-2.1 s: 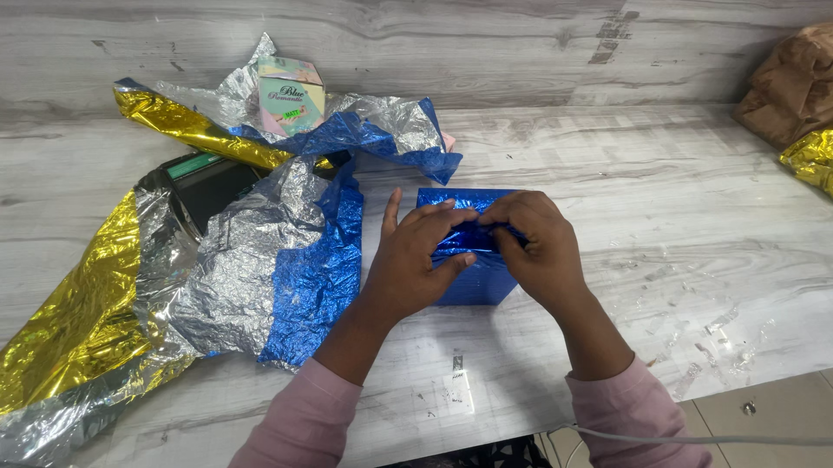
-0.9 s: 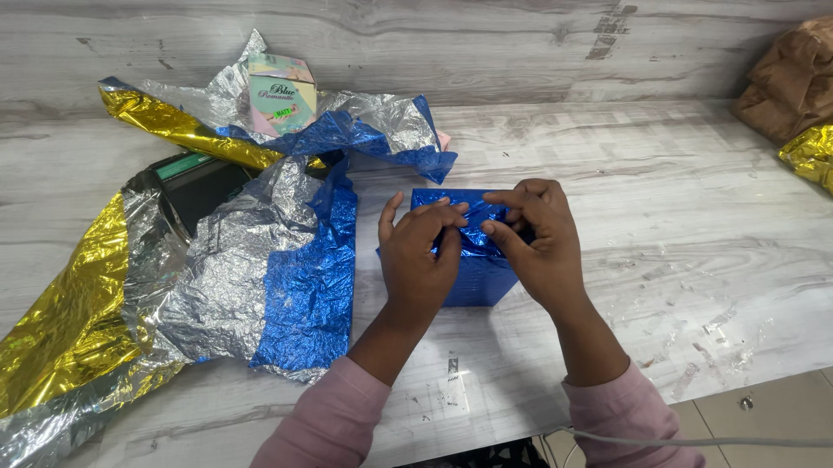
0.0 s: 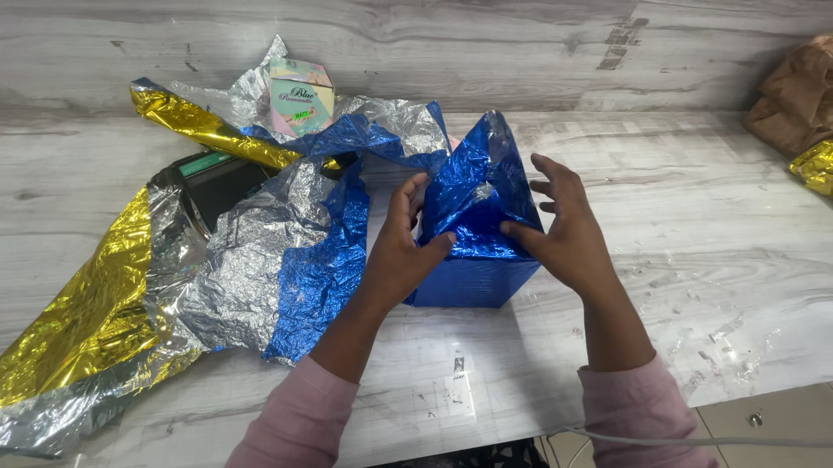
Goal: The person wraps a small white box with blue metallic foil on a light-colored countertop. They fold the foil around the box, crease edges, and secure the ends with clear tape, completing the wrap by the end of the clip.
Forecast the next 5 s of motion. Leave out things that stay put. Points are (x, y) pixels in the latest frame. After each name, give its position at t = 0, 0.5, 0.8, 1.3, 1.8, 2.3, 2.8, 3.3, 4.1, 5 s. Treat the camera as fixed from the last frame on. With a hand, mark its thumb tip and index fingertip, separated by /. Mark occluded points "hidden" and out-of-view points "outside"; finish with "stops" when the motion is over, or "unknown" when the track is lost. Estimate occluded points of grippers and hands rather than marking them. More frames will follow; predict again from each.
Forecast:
box wrapped in blue foil: (476, 237) (486, 229) (482, 226) (483, 228) (492, 220) (462, 235) (457, 244) (456, 251) (461, 250) (459, 240)
left hand: (453, 237)/(421, 178) (442, 233)/(427, 179) (431, 226)/(429, 217) (407, 235)/(403, 218) (458, 247)/(420, 198) (478, 278)/(381, 203) (450, 280)/(389, 197) (453, 290)/(394, 203) (451, 297)/(389, 208) (455, 287)/(379, 194)
right hand: (507, 225)/(539, 158) (523, 233)/(536, 210) (460, 244)/(454, 221) (510, 238)/(525, 203) (570, 224)/(522, 214) (499, 253)/(501, 229) (500, 227)/(477, 198) (498, 229)/(480, 193) (511, 127)/(518, 112) (506, 257)/(545, 167)

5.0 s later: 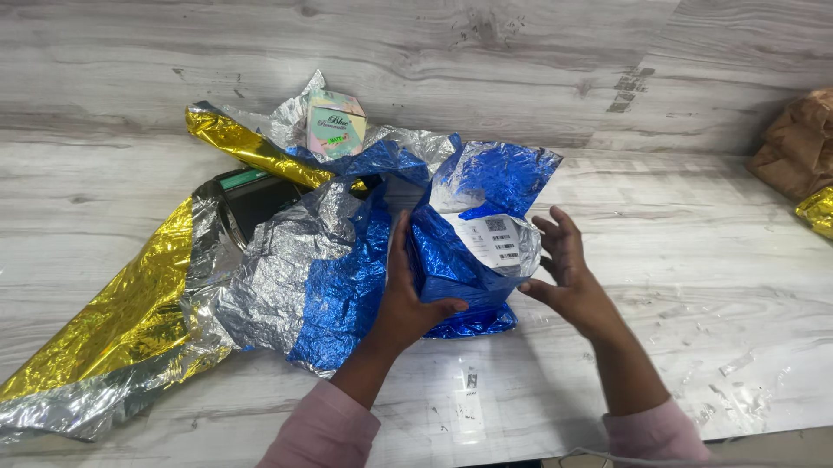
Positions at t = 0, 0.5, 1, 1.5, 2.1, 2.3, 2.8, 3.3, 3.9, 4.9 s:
left hand: (466, 308)/(400, 219) (451, 231)/(413, 190) (452, 258)/(416, 193) (441, 236)/(434, 205) (442, 255)/(421, 193) (438, 235)/(426, 197) (449, 247)/(414, 195) (441, 244)/(436, 195) (443, 215)/(433, 200) (467, 262)/(468, 235)
right hand: (514, 282)/(551, 201) (496, 226)/(487, 211) (513, 245)/(505, 207) (502, 220)/(497, 217) (515, 231)/(511, 216) (509, 228)/(496, 210) (519, 242)/(514, 211) (502, 237)/(495, 208) (456, 227)/(481, 209) (503, 229)/(497, 210)

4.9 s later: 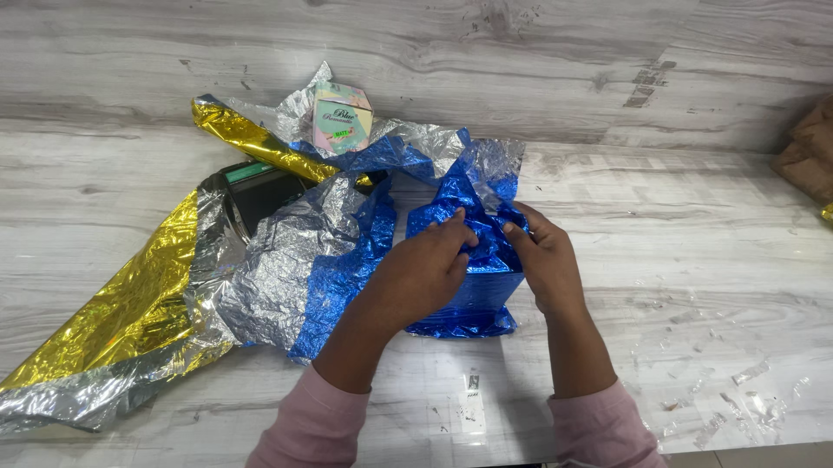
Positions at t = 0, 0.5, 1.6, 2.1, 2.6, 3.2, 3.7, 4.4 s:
box wrapped in blue foil: (471, 263) (465, 261) (467, 256) (465, 256) (470, 257) (455, 267) stops
left hand: (468, 260)/(471, 233) (492, 311)/(484, 248) (514, 299)/(498, 224) (500, 326)/(485, 239) (498, 322)/(481, 248) (460, 228)/(417, 175) (460, 228)/(423, 176) (439, 234)/(438, 188)
right hand: (507, 226)/(501, 206) (491, 233)/(482, 222) (514, 236)/(510, 215) (500, 246)/(496, 220) (488, 260)/(482, 234) (481, 286)/(474, 231) (472, 194)/(462, 181) (489, 268)/(471, 258)

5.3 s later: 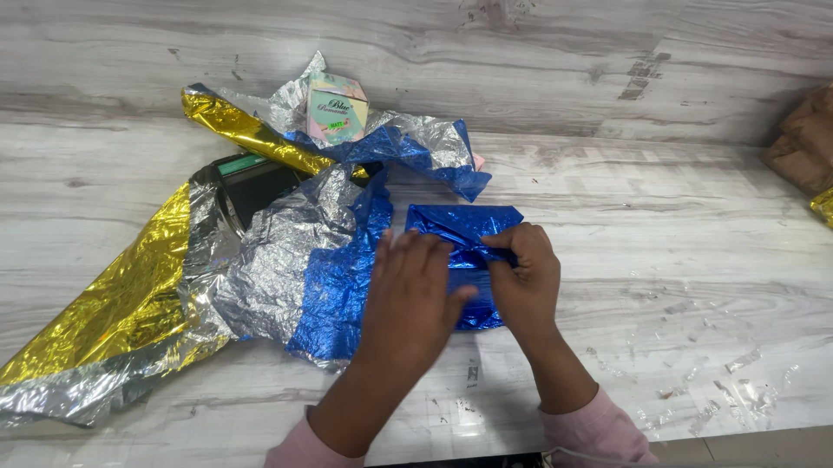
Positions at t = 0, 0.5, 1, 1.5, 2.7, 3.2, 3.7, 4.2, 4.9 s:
left hand: (473, 288)/(441, 235) (437, 269)/(440, 250) (461, 259)/(468, 229) (477, 272)/(479, 249) (484, 285)/(476, 253) (475, 283)/(465, 233) (477, 285)/(463, 219) (468, 248)/(471, 215) (466, 218)/(460, 224)
right hand: (499, 259)/(488, 243) (492, 269)/(484, 262) (490, 273)/(476, 265) (532, 231)/(531, 216) (506, 248)/(502, 231) (480, 271)/(482, 249) (476, 242)/(475, 234) (491, 214)/(483, 215) (468, 258)/(472, 215)

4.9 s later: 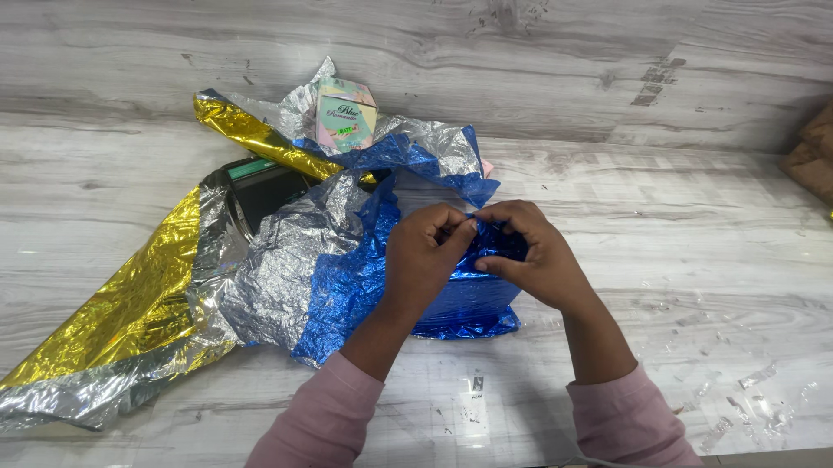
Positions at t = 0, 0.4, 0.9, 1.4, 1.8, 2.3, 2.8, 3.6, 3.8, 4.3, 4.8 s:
left hand: (472, 224)/(467, 231) (492, 259)/(473, 233) (472, 251)/(475, 236) (478, 252)/(467, 217) (465, 239)/(469, 232) (465, 241)/(459, 245) (465, 243)/(461, 248) (462, 246)/(466, 246) (459, 256)/(471, 250) (463, 296)/(456, 270) (484, 294)/(480, 250)
right hand: (475, 265)/(478, 222) (492, 246)/(490, 233) (500, 246)/(491, 240) (501, 242)/(489, 243) (493, 245)/(493, 226) (515, 238)/(502, 230) (513, 247)/(520, 240) (490, 253)/(481, 238) (504, 261)/(484, 248) (492, 288)/(486, 260) (538, 287)/(561, 246)

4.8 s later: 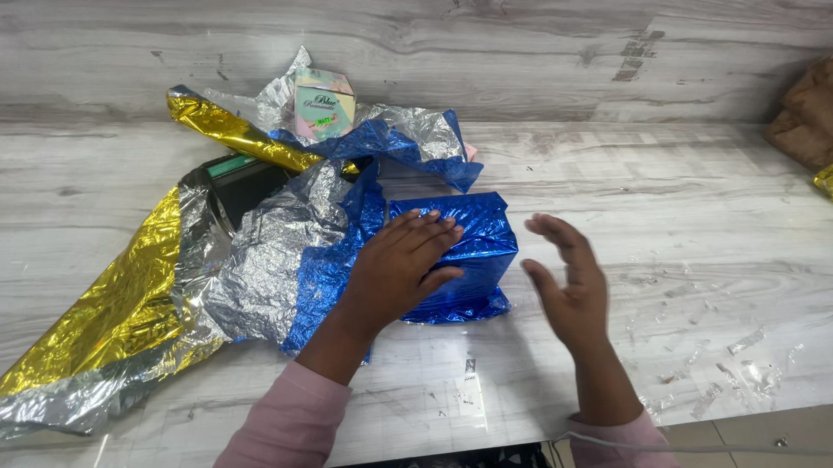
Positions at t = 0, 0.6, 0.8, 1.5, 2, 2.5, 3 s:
strip of clear tape: hidden hidden hidden hidden hidden (625, 355) (463, 290)
left hand: (465, 273)/(461, 230) (463, 268)/(452, 235) (464, 266)/(451, 234) (463, 272)/(449, 239) (463, 270)/(449, 236) (466, 270)/(452, 237) (462, 279)/(452, 245)
right hand: (521, 265)/(541, 222) (661, 346)/(658, 316) (626, 370)/(609, 343) (607, 356)/(606, 353) (609, 360)/(609, 356) (635, 352)/(628, 340) (476, 283)/(470, 238)

